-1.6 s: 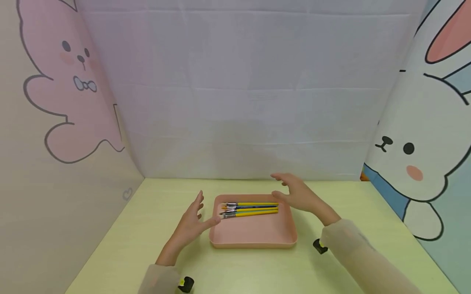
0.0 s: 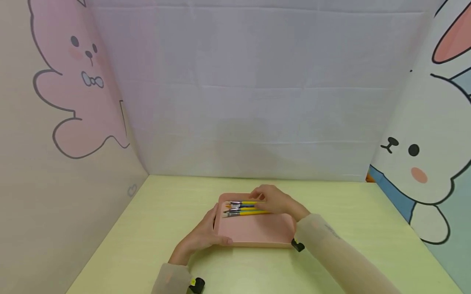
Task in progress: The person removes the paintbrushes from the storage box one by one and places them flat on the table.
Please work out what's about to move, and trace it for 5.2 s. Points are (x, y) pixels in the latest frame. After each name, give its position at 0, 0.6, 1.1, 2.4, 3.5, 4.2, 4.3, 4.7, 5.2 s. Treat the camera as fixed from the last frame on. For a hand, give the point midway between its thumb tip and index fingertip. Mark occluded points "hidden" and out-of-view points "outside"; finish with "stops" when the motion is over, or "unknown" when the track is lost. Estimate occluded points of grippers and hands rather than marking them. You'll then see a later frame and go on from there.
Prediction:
yellow paintbrush with pale bristles: (252, 213) (252, 213) (250, 213) (254, 212) (295, 198) (322, 206) (323, 207) (326, 208) (328, 207)
right hand: (252, 202) (250, 211) (249, 214) (253, 210) (295, 200) (319, 207) (321, 208) (325, 208) (326, 208)

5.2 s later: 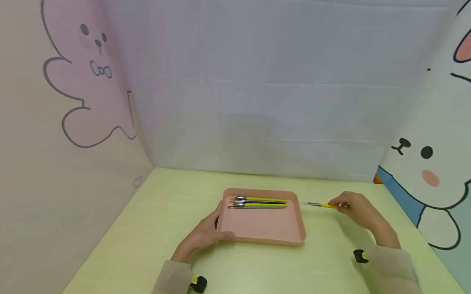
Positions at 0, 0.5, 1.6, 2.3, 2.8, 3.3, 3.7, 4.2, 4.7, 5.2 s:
right hand: (332, 208) (333, 211) (333, 214) (334, 212) (330, 207) (320, 202) (303, 203) (277, 203) (257, 207) (252, 210)

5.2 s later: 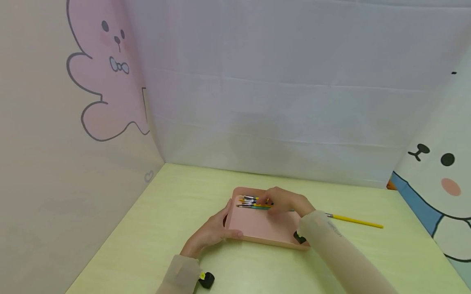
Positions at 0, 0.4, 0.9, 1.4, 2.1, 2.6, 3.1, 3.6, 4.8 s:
thin teal paintbrush: (264, 208) (265, 209) (265, 210) (266, 212) (268, 214) (274, 207) (292, 202) (318, 205) (345, 220)
right hand: (261, 210) (261, 212) (262, 211) (262, 214) (267, 211) (270, 206) (290, 200) (314, 207) (342, 221)

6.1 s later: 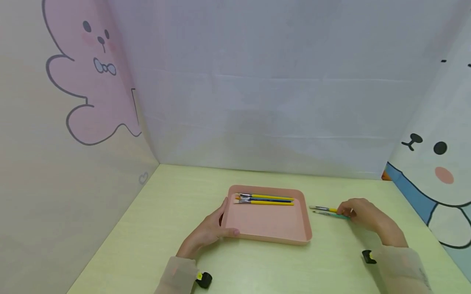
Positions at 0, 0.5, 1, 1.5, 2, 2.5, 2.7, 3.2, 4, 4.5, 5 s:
right hand: (342, 216) (343, 217) (344, 214) (333, 209) (317, 207) (302, 207) (295, 203) (274, 199) (264, 202) stops

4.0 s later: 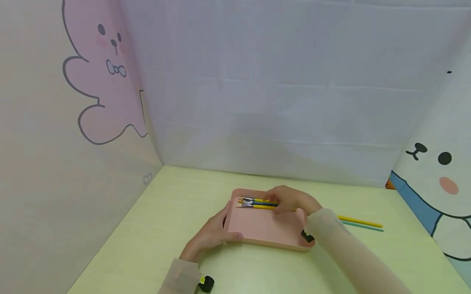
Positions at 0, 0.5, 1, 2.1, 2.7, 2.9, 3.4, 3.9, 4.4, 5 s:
yellow paintbrush with pale bristles: (266, 207) (266, 207) (266, 208) (266, 208) (283, 202) (297, 204) (322, 211) (338, 216) (346, 217) (353, 223)
right hand: (267, 206) (266, 209) (266, 209) (268, 206) (287, 202) (299, 204) (322, 212) (336, 217) (346, 219) (353, 223)

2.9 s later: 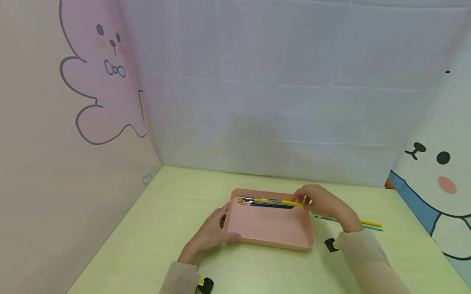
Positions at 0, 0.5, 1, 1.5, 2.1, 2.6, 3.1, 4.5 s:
yellow paintbrush with pale bristles: (294, 203) (319, 210) (335, 215) (343, 216) (350, 222) (350, 223) (350, 222) (362, 223)
right hand: (297, 204) (321, 212) (335, 217) (344, 219) (351, 223) (353, 224) (353, 223) (333, 212)

